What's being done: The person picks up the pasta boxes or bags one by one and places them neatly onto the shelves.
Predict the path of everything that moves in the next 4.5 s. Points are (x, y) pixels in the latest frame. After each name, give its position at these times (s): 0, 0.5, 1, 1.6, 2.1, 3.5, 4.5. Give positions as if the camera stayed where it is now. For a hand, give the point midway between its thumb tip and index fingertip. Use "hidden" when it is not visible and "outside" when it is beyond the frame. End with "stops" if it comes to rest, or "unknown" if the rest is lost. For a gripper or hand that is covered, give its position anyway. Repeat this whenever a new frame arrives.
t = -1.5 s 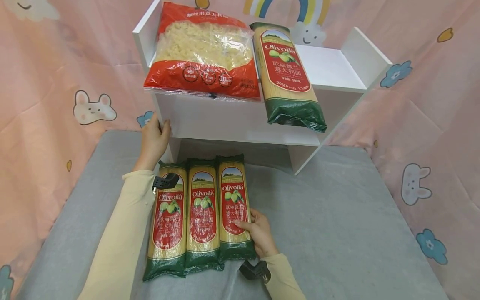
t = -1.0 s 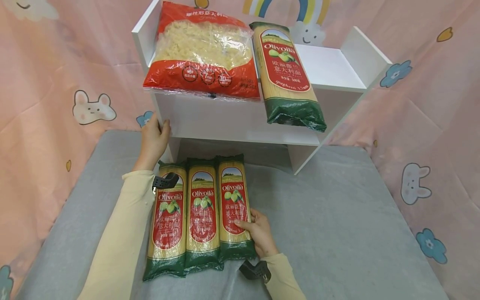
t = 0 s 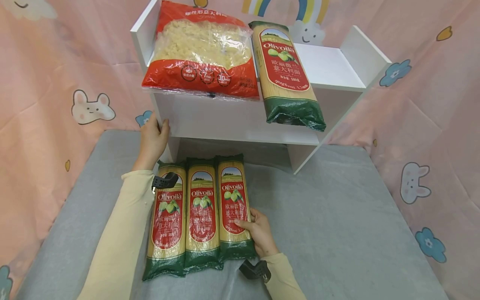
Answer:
green and yellow spaghetti pack: (234, 208) (235, 207) (232, 208) (240, 206) (254, 204) (309, 220) (342, 215)
right hand: (243, 213) (244, 213) (243, 216) (252, 215) (264, 213) (320, 231) (353, 230)

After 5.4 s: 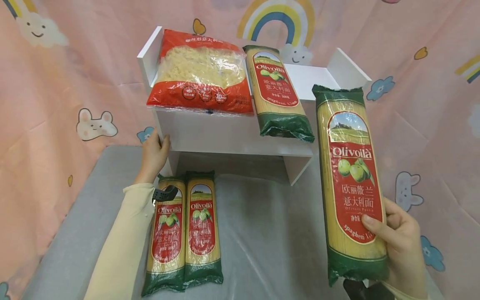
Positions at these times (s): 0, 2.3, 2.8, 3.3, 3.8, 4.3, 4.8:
green and yellow spaghetti pack: (351, 183) hidden (322, 97) (323, 94) stops

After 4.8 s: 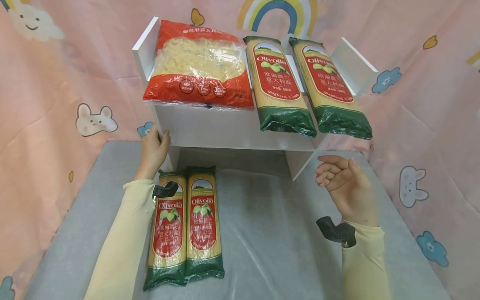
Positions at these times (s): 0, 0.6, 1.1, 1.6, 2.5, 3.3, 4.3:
right hand: (339, 158) (299, 191) (267, 210) (244, 220) (227, 234) (220, 237) (209, 240)

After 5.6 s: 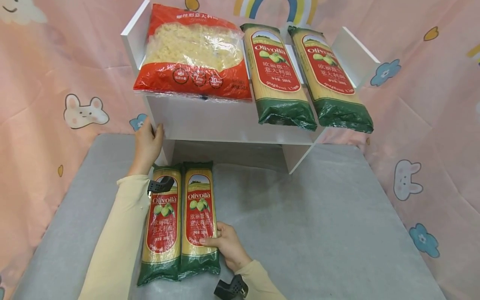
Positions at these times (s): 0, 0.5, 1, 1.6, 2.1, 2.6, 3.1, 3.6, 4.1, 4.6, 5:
green and yellow spaghetti pack: (199, 218) (201, 218) (202, 219) (200, 222) (203, 218) (207, 214) (208, 216) (208, 223) (208, 229) (211, 207) (210, 187)
right hand: (208, 233) (209, 232) (211, 234) (210, 238) (213, 237) (218, 232) (219, 236) (219, 244) (221, 251) (224, 229) (221, 207)

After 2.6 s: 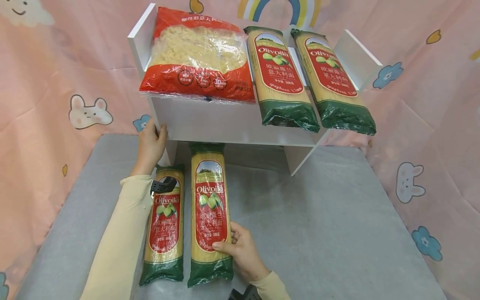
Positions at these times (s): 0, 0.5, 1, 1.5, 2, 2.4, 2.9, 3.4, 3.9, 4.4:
green and yellow spaghetti pack: (209, 214) (211, 216) (211, 223) (211, 229) (214, 208) (213, 188) (207, 163) (206, 142) (204, 134) (203, 134)
right hand: (220, 233) (221, 236) (221, 244) (223, 251) (227, 229) (223, 208) (217, 183) (216, 161) (216, 155) (216, 164)

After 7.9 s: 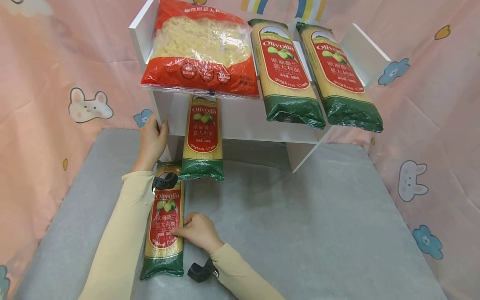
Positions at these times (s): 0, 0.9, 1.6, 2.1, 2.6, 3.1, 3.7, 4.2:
green and yellow spaghetti pack: (164, 219) (171, 222) (176, 228) (183, 231) (197, 229) (218, 223) (237, 220) (243, 219)
right hand: (184, 229) (188, 228) (188, 227) (193, 230) (205, 229) (226, 224) (244, 223) (251, 221)

